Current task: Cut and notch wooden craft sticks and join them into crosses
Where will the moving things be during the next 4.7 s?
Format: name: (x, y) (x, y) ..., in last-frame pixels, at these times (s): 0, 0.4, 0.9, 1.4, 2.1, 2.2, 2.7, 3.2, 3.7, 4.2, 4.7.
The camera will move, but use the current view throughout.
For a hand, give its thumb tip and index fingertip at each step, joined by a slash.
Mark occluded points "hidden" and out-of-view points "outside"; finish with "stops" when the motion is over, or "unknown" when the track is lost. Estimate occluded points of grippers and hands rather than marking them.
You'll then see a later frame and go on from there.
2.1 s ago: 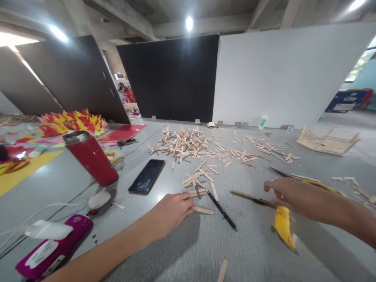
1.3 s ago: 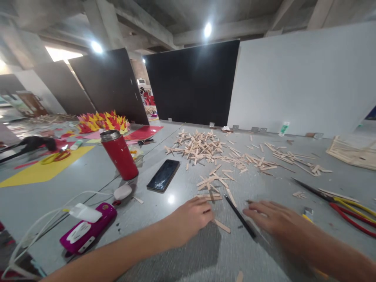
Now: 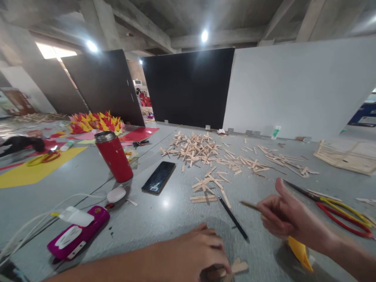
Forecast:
black pen: (233, 218) (233, 218) (243, 217) (251, 213) (253, 204) (252, 204) (256, 201) (253, 208) (254, 208) (253, 207) (274, 216)
wooden craft stick: (236, 263) (227, 241) (219, 222) (217, 209) (219, 224) (218, 224) (219, 224) (219, 225) (219, 225) (219, 224) (224, 226)
wooden craft stick: (238, 269) (228, 247) (218, 226) (215, 222) (223, 234) (223, 234) (225, 234) (225, 235) (225, 236) (225, 236) (233, 237)
wooden craft stick: (226, 198) (226, 198) (240, 192) (245, 190) stops
left hand: outside (222, 273)/(218, 258) (202, 224)/(209, 225) (203, 209)/(208, 214) (212, 226)/(218, 233) (211, 225)/(216, 231) (213, 230)/(216, 235) (212, 230)/(215, 235) (213, 229)/(214, 235) (211, 227)/(214, 234) (220, 232)/(222, 241)
right hand: (271, 178)/(280, 222) (274, 188)/(273, 231) (253, 221)/(242, 227) (254, 215)/(245, 212) (252, 203)/(258, 210) (251, 204)/(256, 209) (248, 203)/(250, 210) (245, 211)/(249, 218) (247, 212)/(250, 217) (246, 212)/(250, 218) (254, 215)/(260, 221)

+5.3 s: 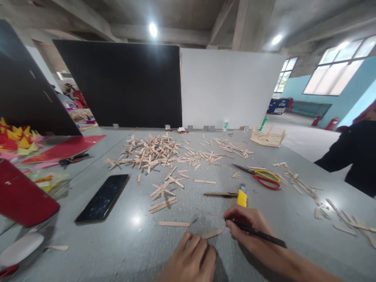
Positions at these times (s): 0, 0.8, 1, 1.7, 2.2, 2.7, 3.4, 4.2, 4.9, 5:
black pen: (256, 233) (263, 233) (256, 226) (248, 229) (247, 228) (247, 228) (254, 217) (253, 220) (253, 225) (253, 224)
wooden craft stick: (210, 234) (217, 235) (218, 237) (211, 243) (213, 243) (214, 242) (224, 235) (215, 237) (221, 245) (221, 245)
left hand: (209, 257)/(212, 252) (214, 263)/(215, 253) (218, 268)/(220, 256) outside/(223, 280) (218, 274)/(221, 258) (217, 275)/(220, 258) (227, 281)/(222, 237) (219, 268)/(223, 239) (217, 269)/(227, 244) (217, 270)/(226, 250)
right hand: (227, 220)/(225, 224) (226, 217)/(234, 228) (220, 220)/(231, 233) (215, 230)/(231, 243) (214, 231)/(232, 244) (215, 230)/(233, 247) (221, 210)/(232, 230) (218, 215)/(232, 228) (217, 221)/(229, 230) (218, 219)/(229, 229)

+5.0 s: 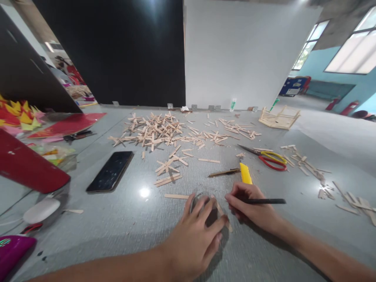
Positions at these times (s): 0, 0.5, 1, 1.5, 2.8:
black pen: (258, 201) (253, 201) (252, 204) (261, 194) (269, 215)
wooden craft stick: (224, 217) (225, 218) (225, 220) (225, 220) (211, 224)
left hand: (220, 237)/(228, 221) (230, 248)/(230, 238) (227, 245)/(233, 233) (226, 241)/(232, 232) (204, 229)/(211, 219)
right hand: (223, 195)/(232, 204) (220, 199)/(236, 212) (220, 203)/(236, 217) (228, 184)/(232, 192) (232, 195)/(234, 202)

